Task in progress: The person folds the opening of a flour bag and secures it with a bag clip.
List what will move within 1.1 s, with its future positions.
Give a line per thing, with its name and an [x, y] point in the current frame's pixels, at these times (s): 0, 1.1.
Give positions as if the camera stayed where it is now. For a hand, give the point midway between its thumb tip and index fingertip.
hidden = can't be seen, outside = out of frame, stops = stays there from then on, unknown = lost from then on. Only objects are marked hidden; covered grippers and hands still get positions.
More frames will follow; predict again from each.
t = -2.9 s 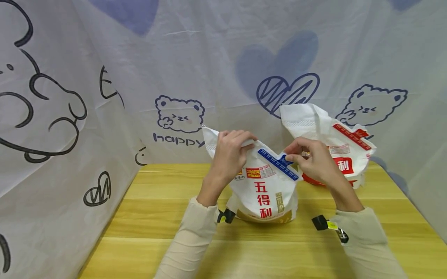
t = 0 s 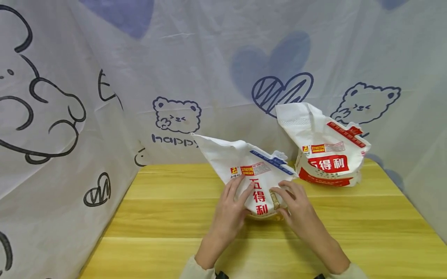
white and gold flour bag: [255, 180] [252, 155]
left hand: [248, 193] [245, 167]
right hand: [270, 197] [266, 167]

